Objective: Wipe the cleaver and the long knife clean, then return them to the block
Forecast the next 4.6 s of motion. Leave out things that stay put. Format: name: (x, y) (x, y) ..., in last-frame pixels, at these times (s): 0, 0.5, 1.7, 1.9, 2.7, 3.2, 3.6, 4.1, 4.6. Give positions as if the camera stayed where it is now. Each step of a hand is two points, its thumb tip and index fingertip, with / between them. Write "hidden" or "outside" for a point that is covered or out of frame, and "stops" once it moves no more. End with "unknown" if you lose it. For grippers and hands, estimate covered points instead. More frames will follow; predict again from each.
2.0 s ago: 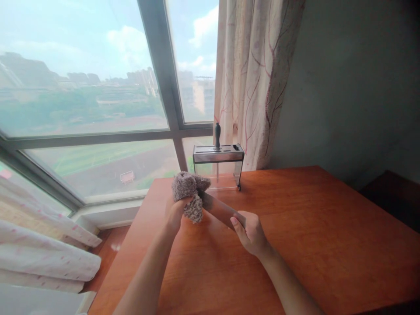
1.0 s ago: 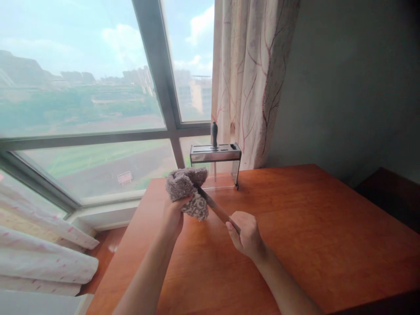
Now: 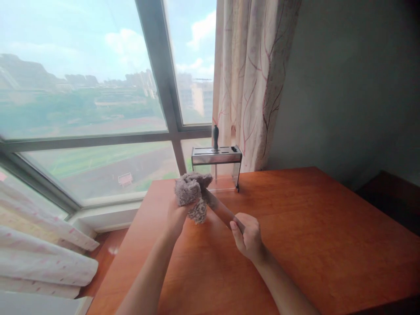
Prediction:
steel cleaver with dark handle: (217, 207) (223, 196) (218, 193) (217, 195) (214, 190) (206, 188) (202, 190) (209, 190) (202, 194)
grey patterned cloth: (192, 193) (172, 192) (209, 209) (197, 202) (210, 214) (199, 209) (193, 207) (204, 212) (187, 206)
left hand: (198, 200)/(194, 192) (163, 190)/(166, 183) (200, 197)/(212, 194) (176, 191)/(194, 184) (201, 199)/(209, 196) (188, 193)/(200, 191) (182, 191)/(194, 189) (196, 196)/(204, 195) (178, 191)/(189, 188)
right hand: (233, 224)/(234, 236) (246, 214)/(238, 223) (234, 215)/(235, 227) (235, 213)/(233, 228) (229, 216)/(222, 225) (224, 218)/(227, 238) (219, 225)/(216, 239) (219, 223)/(230, 241) (216, 229)/(216, 250)

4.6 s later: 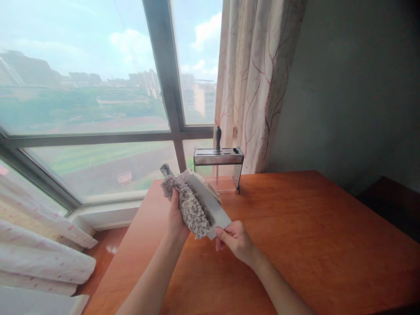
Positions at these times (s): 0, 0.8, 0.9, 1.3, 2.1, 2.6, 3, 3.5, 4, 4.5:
steel cleaver with dark handle: (203, 194) (220, 201) (223, 203) (227, 206) (229, 183) (236, 177) (231, 182) (225, 210) (220, 152) (204, 125)
grey patterned cloth: (188, 206) (203, 212) (205, 214) (207, 217) (217, 218) (220, 220) (216, 219) (206, 213) stops
left hand: (179, 191)/(191, 188) (202, 199)/(204, 194) (205, 201)/(207, 195) (212, 204)/(212, 196) (226, 216)/(222, 204) (229, 221)/(226, 210) (225, 217)/(221, 205) (214, 207)/(211, 197) (215, 207)/(213, 198) (209, 202)/(209, 197)
right hand: (217, 230)/(216, 251) (242, 182)/(238, 186) (232, 172)/(227, 169) (192, 162)/(194, 161) (213, 128)/(214, 130) (228, 114)/(228, 118) (217, 127)/(217, 130) (194, 162)/(196, 159) (205, 90)/(207, 95) (196, 51)/(197, 75)

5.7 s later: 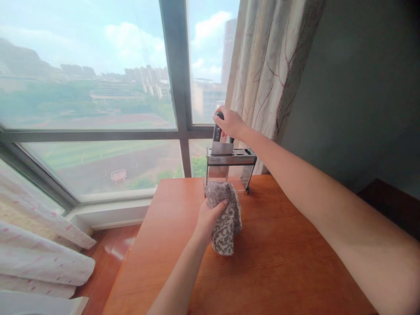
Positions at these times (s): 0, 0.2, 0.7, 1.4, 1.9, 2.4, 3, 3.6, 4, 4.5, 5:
steel cleaver with dark handle: (221, 152) (218, 167) (217, 170) stops
grey patterned cloth: (224, 216) (223, 216) (223, 216) (224, 212) (227, 212) (224, 211) (224, 211) (223, 211) (220, 209) (205, 201) (205, 201)
honing steel with black handle: (231, 145) (231, 145) (231, 145) (231, 145) (231, 145) (232, 150) (239, 125) (252, 143) (267, 164) (240, 217) (231, 214)
left hand: (226, 200)/(224, 196) (227, 201)/(223, 196) (226, 200)/(224, 196) (216, 196)/(222, 196) (212, 195)/(224, 195) (210, 195)/(220, 195) (212, 196)/(220, 196) (210, 196)/(218, 194) (204, 195)/(215, 190) (191, 194)/(197, 187) (193, 194)/(198, 187)
right hand: (215, 117)/(214, 117) (213, 128)/(213, 128) (211, 136)/(211, 131) (237, 152)/(233, 146) (245, 174)/(242, 180) (228, 139)/(233, 137) (239, 98)/(244, 103) unknown

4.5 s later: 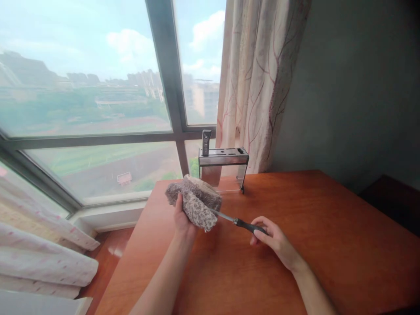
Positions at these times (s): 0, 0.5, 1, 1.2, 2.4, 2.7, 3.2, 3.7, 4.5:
grey patterned cloth: (196, 202) (196, 202) (205, 205) (201, 201) (195, 203) (198, 204) (198, 206) (201, 207) (200, 204)
honing steel with black handle: (228, 218) (219, 215) (223, 215) (223, 215) (230, 210) (233, 208) (233, 204) (236, 204) (235, 207)
left hand: (182, 195)/(188, 189) (183, 195)/(189, 188) (197, 196)/(200, 191) (191, 194)/(194, 189) (178, 192)/(190, 182) (182, 194)/(193, 185) (179, 196)/(190, 187) (183, 197)/(193, 189) (185, 193)/(193, 185)
right hand: (256, 229)/(252, 227) (232, 221)/(230, 228) (233, 224)/(229, 225) (234, 225)/(231, 219) (254, 215)/(253, 209) (261, 207)/(257, 208) (258, 195)/(255, 202) (263, 199)/(260, 198) (260, 199)/(257, 206)

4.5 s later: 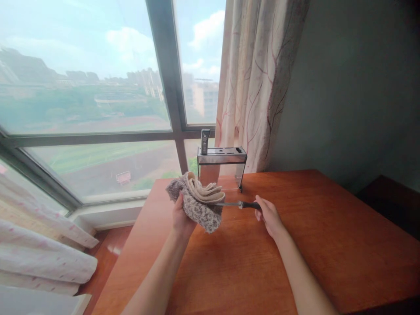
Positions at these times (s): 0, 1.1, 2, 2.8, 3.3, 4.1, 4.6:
grey patterned cloth: (198, 201) (192, 197) (193, 196) (184, 197) (191, 198) (199, 201) (191, 196)
honing steel with black handle: (232, 205) (229, 202) (216, 213) (210, 211) (214, 211) (219, 210) (214, 210)
left hand: (183, 191)/(191, 183) (174, 191)/(185, 182) (181, 189)/(187, 185) (168, 190)/(178, 179) (175, 190)/(185, 180) (187, 193)/(193, 187) (179, 190)/(185, 184)
right hand: (257, 197)/(254, 204) (255, 200)/(251, 201) (230, 226)/(226, 219) (228, 222)/(226, 218) (232, 212)/(227, 219) (230, 215)/(227, 213) (230, 216)/(225, 213)

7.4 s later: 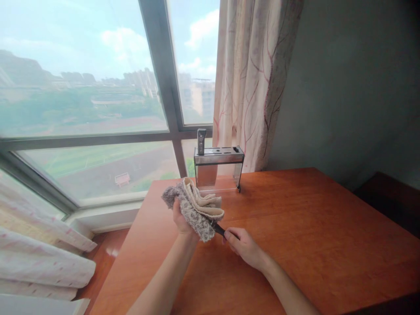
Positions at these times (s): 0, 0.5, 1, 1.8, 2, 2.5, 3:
grey patterned cloth: (195, 208) (201, 206) (186, 200) (207, 206) (210, 206) (188, 198) (199, 202)
honing steel with black handle: (212, 224) (221, 219) (212, 217) (227, 217) (230, 217) (214, 215) (222, 217)
left hand: (178, 197)/(191, 189) (190, 195)/(196, 192) (170, 192)/(179, 183) (198, 198)/(207, 194) (205, 199)/(210, 196) (179, 192)/(185, 186) (192, 194)/(195, 190)
right hand: (225, 232)/(224, 245) (228, 230)/(223, 222) (237, 219)/(228, 228) (235, 219)/(230, 221) (237, 218)/(232, 222) (236, 221)/(230, 223) (235, 222)/(230, 221)

